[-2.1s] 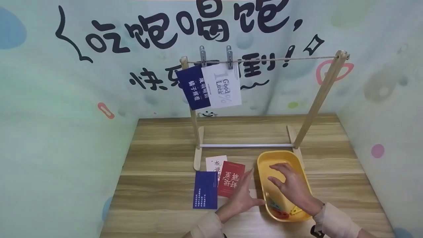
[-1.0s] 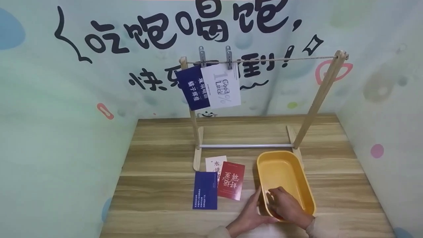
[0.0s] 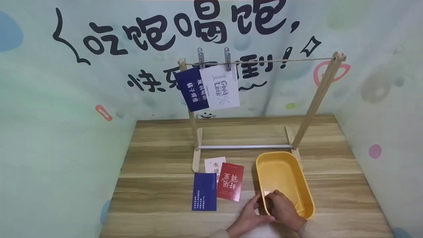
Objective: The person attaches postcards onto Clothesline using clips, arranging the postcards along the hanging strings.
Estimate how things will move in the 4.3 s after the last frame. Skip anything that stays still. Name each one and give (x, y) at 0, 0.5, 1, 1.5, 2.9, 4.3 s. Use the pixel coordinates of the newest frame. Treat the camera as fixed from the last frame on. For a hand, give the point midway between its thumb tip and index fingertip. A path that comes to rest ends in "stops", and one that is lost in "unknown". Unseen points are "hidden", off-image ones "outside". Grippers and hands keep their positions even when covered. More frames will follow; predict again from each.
light blue clip: hidden hidden hidden (271, 202) (256, 176) (244, 167)
left hand: (266, 199) (267, 200) (267, 201) (264, 198) (224, 172) (223, 176)
right hand: (266, 200) (266, 201) (267, 201) (270, 199) (253, 171) (241, 160)

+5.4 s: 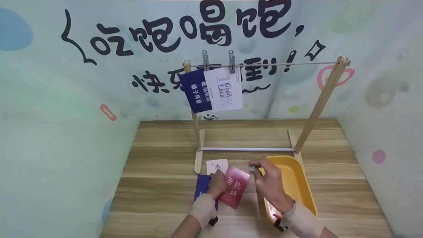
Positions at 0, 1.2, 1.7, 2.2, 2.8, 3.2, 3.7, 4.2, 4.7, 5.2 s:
red postcard: (233, 187) (241, 160) (239, 135) (247, 118) (245, 97) (244, 89) stops
light blue clip: (252, 167) (261, 143) (261, 115) (257, 91) (263, 66) (261, 56) (257, 63) stops
left hand: (226, 179) (234, 154) (231, 130) (238, 114) (237, 93) (236, 87) (236, 87) (234, 89) (230, 93) (232, 101)
right hand: (249, 162) (258, 135) (259, 106) (257, 79) (264, 53) (263, 42) (256, 48) (253, 49) (255, 50) (261, 59)

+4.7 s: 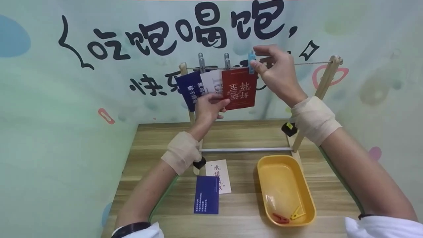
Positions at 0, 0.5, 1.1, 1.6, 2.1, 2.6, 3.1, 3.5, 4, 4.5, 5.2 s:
left hand: (226, 94) (228, 101) (230, 116) (237, 126) (247, 139) (255, 158) (259, 175) (263, 184) (267, 195) (269, 199) (269, 200)
right hand: (250, 51) (256, 60) (252, 83) (255, 99) (256, 126) (255, 146) (260, 161) (263, 179) (270, 200) (274, 212) (274, 213)

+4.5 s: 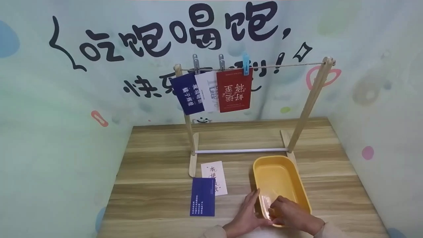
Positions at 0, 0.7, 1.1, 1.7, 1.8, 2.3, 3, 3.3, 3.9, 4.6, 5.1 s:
red clip: hidden hidden hidden (270, 218) (270, 218) (270, 218) (270, 219) (269, 219) (267, 207) (261, 190) (255, 174)
left hand: (265, 200) (265, 201) (265, 201) (264, 201) (264, 201) (264, 201) (264, 203) (262, 202) (251, 198) (218, 187) (197, 188)
right hand: (270, 213) (271, 214) (270, 215) (267, 215) (266, 216) (267, 216) (268, 219) (266, 215) (267, 202) (257, 187) (251, 170)

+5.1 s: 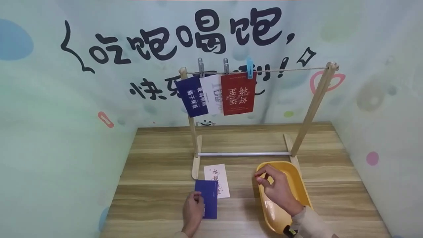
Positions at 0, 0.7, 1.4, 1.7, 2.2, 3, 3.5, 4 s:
blue postcard with small white text: (207, 199) (206, 199) (205, 200) (204, 200) (207, 200) (213, 190) (228, 166) (247, 149)
red clip: (258, 177) (251, 169) (248, 173) (248, 173) (252, 176) (254, 167) (263, 144) (271, 126)
left hand: (200, 191) (197, 189) (199, 194) (199, 191) (203, 192) (207, 183) (222, 158) (240, 141)
right hand: (254, 173) (246, 162) (242, 165) (244, 167) (247, 169) (250, 160) (260, 137) (271, 116)

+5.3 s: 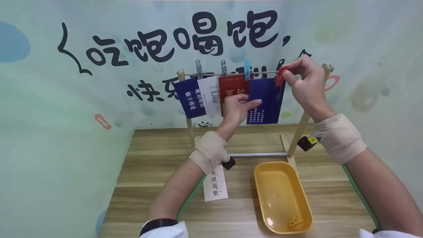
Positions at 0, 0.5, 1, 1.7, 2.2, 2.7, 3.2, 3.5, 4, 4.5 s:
red clip: (280, 77) (285, 67) (279, 67) (277, 72) stops
left hand: (255, 95) (256, 90) (255, 89) (256, 95) (255, 96) (252, 100) (251, 111) (250, 119) (244, 130) (251, 155)
right hand: (282, 62) (288, 52) (279, 53) (277, 57) (278, 61) (285, 73) (286, 88) (283, 103) (273, 125) (268, 147)

